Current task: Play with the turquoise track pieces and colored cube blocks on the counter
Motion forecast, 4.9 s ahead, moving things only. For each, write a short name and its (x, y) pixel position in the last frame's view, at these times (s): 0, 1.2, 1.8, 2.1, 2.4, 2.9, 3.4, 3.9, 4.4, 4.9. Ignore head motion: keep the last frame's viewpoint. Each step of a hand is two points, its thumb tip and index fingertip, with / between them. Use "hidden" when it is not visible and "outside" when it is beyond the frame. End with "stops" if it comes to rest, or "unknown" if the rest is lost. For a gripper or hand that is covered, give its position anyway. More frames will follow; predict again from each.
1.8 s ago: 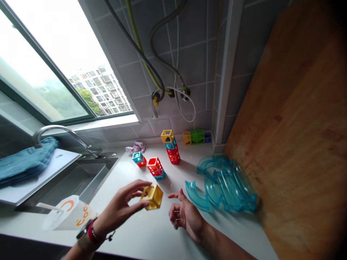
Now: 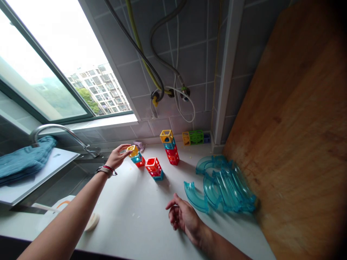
left hand: (133, 151)/(131, 146) (137, 158)/(134, 150) (153, 184)/(155, 181) (175, 177)/(178, 178) (176, 181)/(180, 182) (177, 184)/(182, 185) stops
right hand: (178, 190)/(168, 209) (171, 198)/(167, 209) (160, 231)/(160, 232) (159, 226)/(158, 226) (192, 133)/(190, 139) (176, 135)/(177, 133) unknown

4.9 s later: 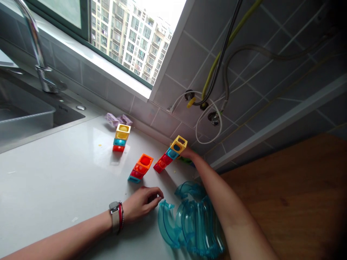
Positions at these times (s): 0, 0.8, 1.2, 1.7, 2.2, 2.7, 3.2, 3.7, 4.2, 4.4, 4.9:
yellow cube block: hidden (186, 146) (185, 162) (164, 186) (161, 194) (159, 194) (157, 191) (156, 191) (154, 187) (154, 187) (154, 198)
yellow cube block: hidden (191, 137) (193, 152) (182, 176) (180, 187) (181, 187) (179, 190) (176, 193) (169, 194) (168, 194) (183, 194)
left hand: (162, 199)/(164, 202) (161, 199)/(163, 202) (161, 199)/(163, 202) (163, 206)/(162, 174) (163, 204)/(168, 185) (165, 205)/(167, 187) (163, 194)/(166, 188) (160, 187)/(164, 190) (160, 184)/(162, 185) (161, 184)/(161, 186) (156, 199)/(161, 197)
right hand: (175, 143)/(178, 143) (190, 139)/(192, 137) (192, 153)/(195, 151) (181, 182)/(190, 172) (183, 197)/(188, 183) (189, 196)/(186, 180) (189, 196)/(185, 181) (184, 200)/(181, 183) (167, 206)/(176, 187) (165, 208)/(174, 189) (195, 198)/(188, 186)

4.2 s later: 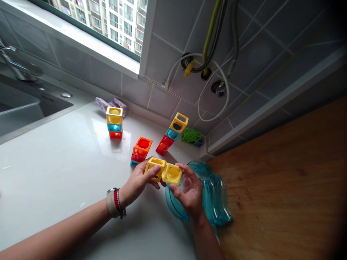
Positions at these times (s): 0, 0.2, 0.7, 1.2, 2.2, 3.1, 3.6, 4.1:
yellow cube block: (155, 169) (156, 169) (155, 180) (71, 152) (99, 120) (101, 123) (104, 127) (95, 140)
yellow cube block: (172, 175) (171, 175) (187, 174) (166, 187) (115, 226) (123, 219) (122, 219) (122, 222)
left hand: (161, 166)/(164, 166) (162, 166)/(163, 168) (157, 180)/(164, 179) (83, 158)/(79, 145) (104, 130)/(103, 111) (106, 138)/(91, 115) (110, 134)/(108, 124) (100, 135)/(100, 131)
right hand: (171, 186)/(179, 167) (169, 188)/(176, 169) (199, 176)/(192, 165) (173, 193)/(167, 175) (120, 232)/(120, 205) (134, 219)/(126, 200) stops

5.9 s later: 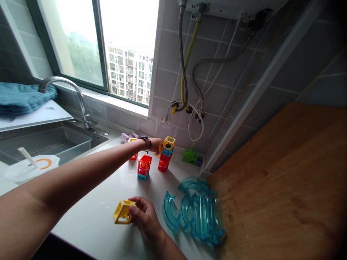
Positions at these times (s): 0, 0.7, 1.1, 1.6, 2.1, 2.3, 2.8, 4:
yellow cube block: (124, 212) (125, 211) (124, 211) (125, 211) (132, 204) (131, 202) (118, 184) (154, 186)
red cube stack with turquoise base: (144, 167) (144, 167) (144, 167) (129, 160) stops
left hand: (156, 155)/(162, 151) (138, 156)/(136, 147) (147, 177)/(145, 163) (133, 169)/(131, 161) (121, 171)/(113, 156) (122, 196)/(128, 184) (115, 188)/(113, 177) (158, 183)/(161, 180)
right hand: (130, 210)/(129, 201) (132, 207)/(130, 201) (133, 207)/(131, 201) (133, 208)/(130, 202) (142, 199)/(137, 196) (140, 200)/(138, 194) (139, 201)/(138, 195) (148, 192)/(147, 187)

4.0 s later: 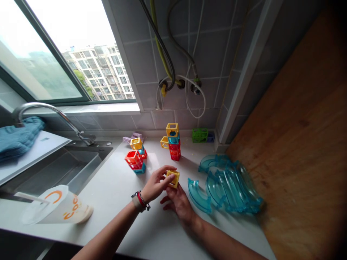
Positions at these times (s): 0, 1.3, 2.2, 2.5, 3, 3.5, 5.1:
yellow cube block: (172, 179) (165, 169) (174, 171) (184, 160) (182, 156) (182, 157) (146, 162)
left hand: (175, 176)/(177, 171) (163, 167)/(166, 167) (168, 179)/(168, 164) (166, 170)/(168, 168) (167, 171)/(169, 171) (167, 171)/(169, 172) (171, 178)/(173, 178)
right hand: (168, 188)/(166, 181) (161, 196)/(161, 199) (173, 174)/(175, 166) (184, 161)/(185, 156) (180, 160)/(181, 154) (178, 158)/(179, 154) (143, 169)/(140, 158)

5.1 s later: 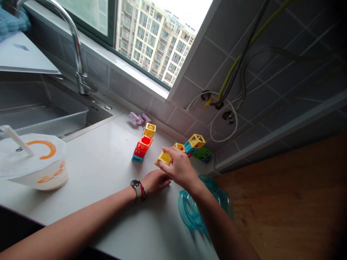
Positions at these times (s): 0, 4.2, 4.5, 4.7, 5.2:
yellow cube block: (165, 158) (155, 148) stops

